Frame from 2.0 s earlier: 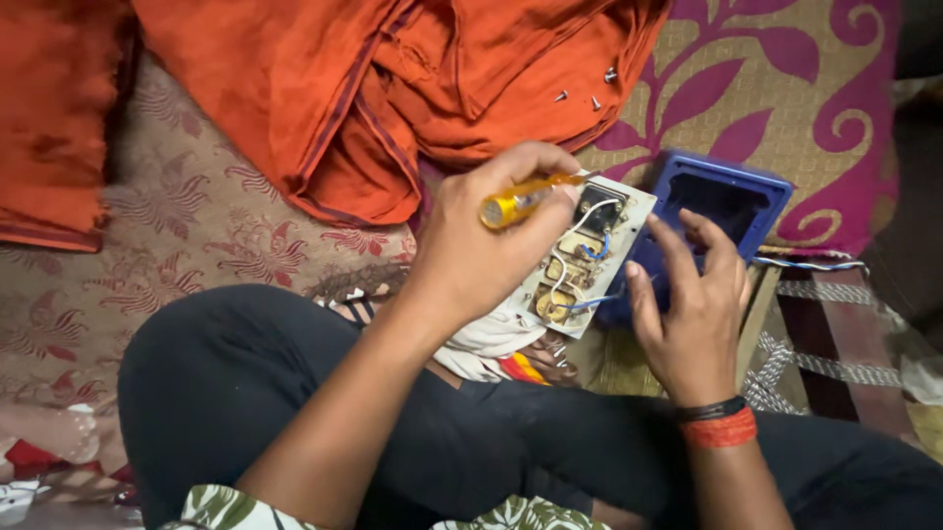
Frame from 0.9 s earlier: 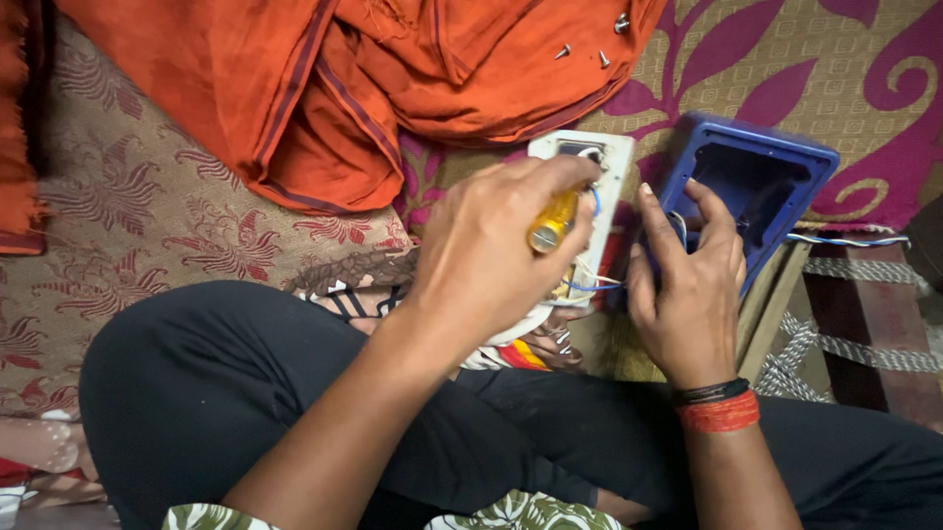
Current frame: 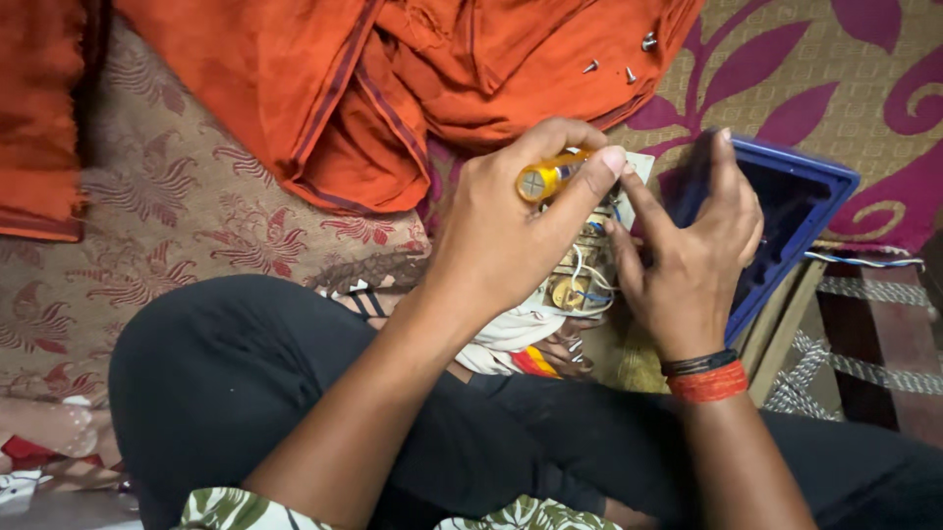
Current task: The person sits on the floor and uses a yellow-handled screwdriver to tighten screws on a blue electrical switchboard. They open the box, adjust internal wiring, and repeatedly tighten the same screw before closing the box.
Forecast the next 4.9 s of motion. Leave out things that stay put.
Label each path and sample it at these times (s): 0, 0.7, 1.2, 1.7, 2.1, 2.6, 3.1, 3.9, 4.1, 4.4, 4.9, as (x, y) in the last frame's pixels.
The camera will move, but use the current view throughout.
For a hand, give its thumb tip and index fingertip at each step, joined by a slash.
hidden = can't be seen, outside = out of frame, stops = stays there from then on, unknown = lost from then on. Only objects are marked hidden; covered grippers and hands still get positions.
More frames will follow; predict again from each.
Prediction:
yellow-handled screwdriver: (557, 175) (573, 159) (571, 121) (589, 102) (582, 179) (596, 162) (615, 191) (656, 226) (680, 211) (715, 218) (740, 220)
white wired switch plate: (592, 236) (593, 232) (584, 237) (603, 224) (604, 227) (604, 227) (615, 225) (610, 230) (615, 238) (606, 237) (594, 234)
left hand: (616, 159)/(600, 140) (600, 173)/(597, 128) (556, 193)/(575, 163) (563, 177)/(595, 147) (636, 177)/(622, 141) (641, 165)/(631, 150) (650, 198)/(641, 163) (645, 237)/(672, 183) (655, 217)/(683, 168) (673, 214)/(704, 168) (589, 202)/(593, 145)
right hand: (612, 226)/(631, 176) (611, 226)/(636, 186) (637, 241)/(642, 194) (653, 257)/(676, 208) (661, 248)/(669, 213) (648, 218)/(665, 182) (624, 230)/(642, 185) (630, 241)/(645, 205) (646, 220)/(672, 180) (703, 234)/(745, 196) (759, 236)/(808, 218)

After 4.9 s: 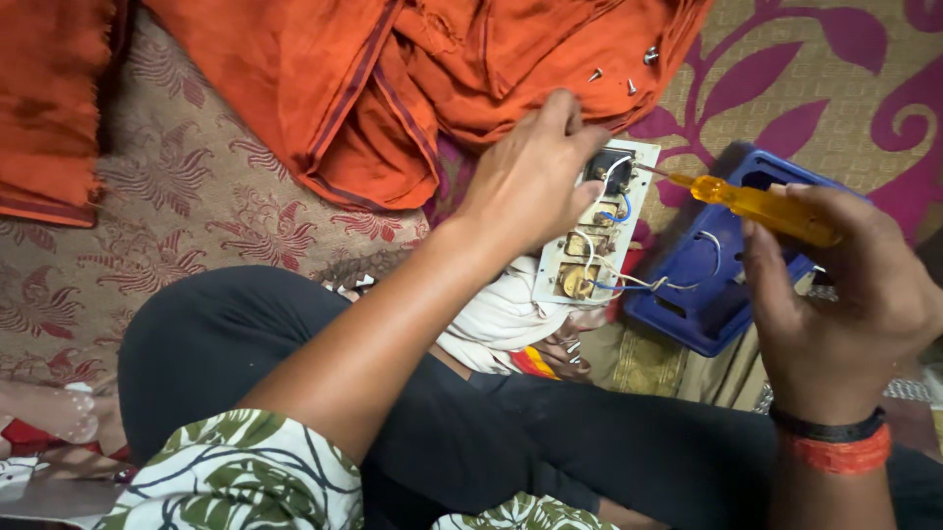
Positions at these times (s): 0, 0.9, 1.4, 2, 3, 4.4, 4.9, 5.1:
yellow-handled screwdriver: (737, 199) (701, 174) (699, 176) (699, 192) (695, 167) (738, 190) (650, 120) (668, 129)
white wired switch plate: (598, 222) (597, 221) (596, 222) (595, 224) (589, 221) (622, 238) stops
left hand: (594, 193)/(598, 138) (592, 178)/(597, 166) (586, 183)/(597, 169) (589, 178)/(591, 173) (587, 176)/(589, 170) (691, 192)/(705, 158) (692, 154)/(660, 86) (696, 157)/(671, 97)
right hand: (755, 215)/(800, 194) (717, 204)/(728, 165) (728, 213)/(724, 167) (724, 238)/(727, 190) (704, 180)/(718, 157) (622, 248)/(634, 217) (640, 215)/(671, 169) (679, 193)/(707, 156)

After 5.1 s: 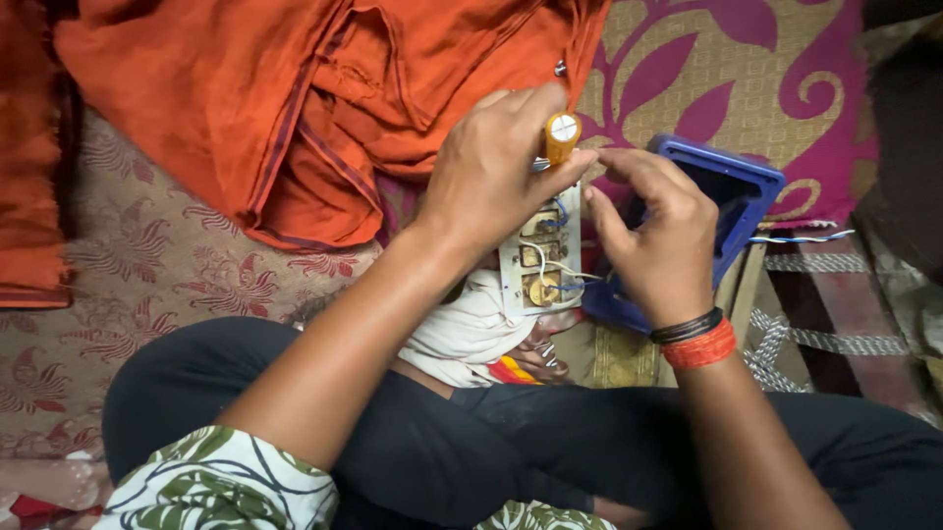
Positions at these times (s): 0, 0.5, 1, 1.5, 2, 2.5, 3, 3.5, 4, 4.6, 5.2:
yellow-handled screwdriver: (560, 140) (591, 160) (622, 142) (624, 154) (625, 151) (625, 159) (625, 159) (625, 162) (623, 183) (631, 174) (624, 169)
left hand: (591, 158)/(554, 113) (581, 176)/(592, 130) (598, 173)/(601, 133) (615, 171)/(627, 125) (616, 175)/(607, 131) (612, 179)/(622, 141) (614, 181)/(624, 143) (607, 181)/(621, 142) (596, 187)/(638, 157) (608, 191)/(619, 150) (612, 182)/(639, 147)
right hand: (591, 192)/(603, 157) (581, 181)/(616, 122) (638, 156)/(652, 110) (662, 158)/(665, 121) (646, 162)/(665, 119) (664, 165)/(682, 146) (661, 166)/(682, 144) (652, 174)/(676, 153) (639, 198)/(668, 172) (646, 204)/(672, 153) (657, 188)/(667, 147)

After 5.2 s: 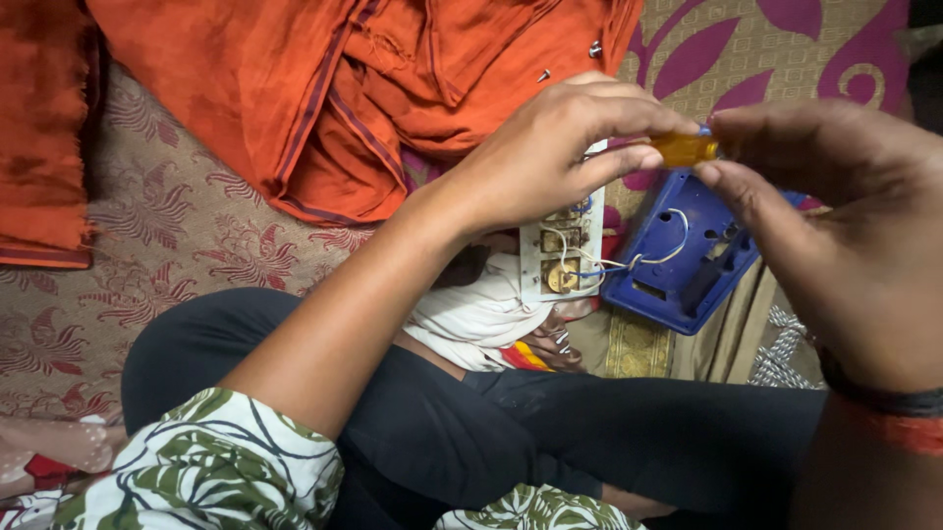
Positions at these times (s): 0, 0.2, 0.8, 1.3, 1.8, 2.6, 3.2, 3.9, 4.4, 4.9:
left hand: (657, 164)/(689, 127) (657, 167)/(682, 122) (659, 164)/(676, 115) (661, 160)/(671, 120) (658, 168)/(687, 115) (648, 159)/(684, 109) (646, 179)/(647, 128) (647, 172)/(655, 126) (646, 166)/(669, 115) (647, 174)/(673, 121)
right hand: (714, 168)/(729, 124) (715, 168)/(715, 114) (705, 145)/(721, 108) (695, 153)/(712, 97) (709, 152)/(730, 109) (710, 155)/(732, 103) (695, 146)/(718, 116) (688, 158)/(719, 110) (707, 149)/(712, 114) (691, 148)/(711, 125)

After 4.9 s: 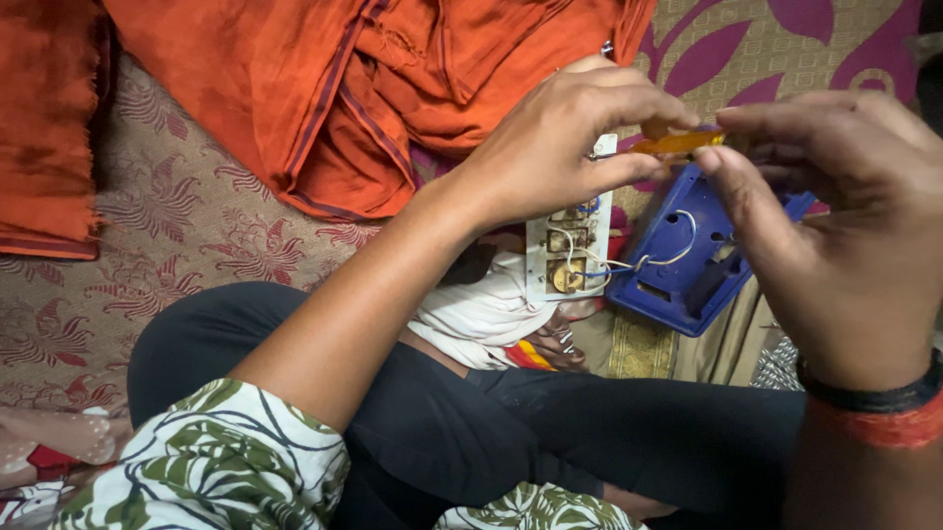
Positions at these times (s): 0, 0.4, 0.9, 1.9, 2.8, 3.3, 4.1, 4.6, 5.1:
yellow-handled screwdriver: (675, 144) (685, 144) (685, 147) (677, 141) (682, 142) (685, 135) (683, 124) (649, 45) (579, 27)
left hand: (661, 173)/(690, 120) (666, 166)/(673, 127) (669, 175)/(692, 121) (679, 173)/(671, 127) (678, 170)/(692, 118) (679, 162)/(700, 105) (674, 152)/(681, 106) (666, 91)/(660, 34) (601, 13)/outside
right hand: (710, 146)/(731, 123) (719, 152)/(738, 116) (725, 154)/(737, 117) (702, 158)/(737, 116) (716, 152)/(735, 100) (721, 150)/(741, 95) (730, 166)/(749, 123) (752, 136)/(773, 100) (589, 206)/(602, 196)

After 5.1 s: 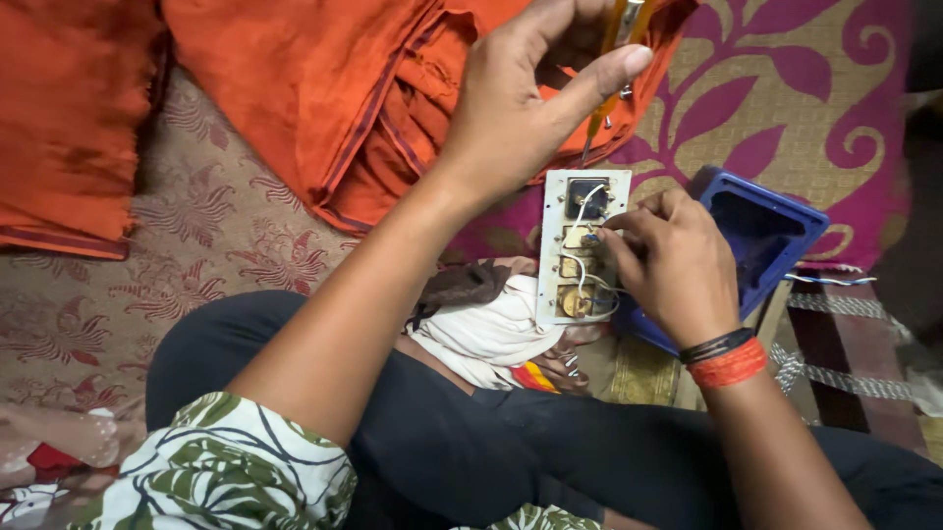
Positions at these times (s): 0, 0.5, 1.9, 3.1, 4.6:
yellow-handled screwdriver: (613, 71) (608, 42) outside (645, 79) (668, 188)
small metal screw: hidden hidden (458, 79) (343, 77) (343, 77)
left hand: (637, 60)/(626, 32) (631, 27)/(616, 10) outside (655, 115)/(628, 53) (674, 207)/(676, 168)
right hand: (605, 236)/(619, 227) (600, 248)/(617, 245) (468, 88)/(472, 84) (696, 193)/(701, 160) (674, 280)/(682, 237)

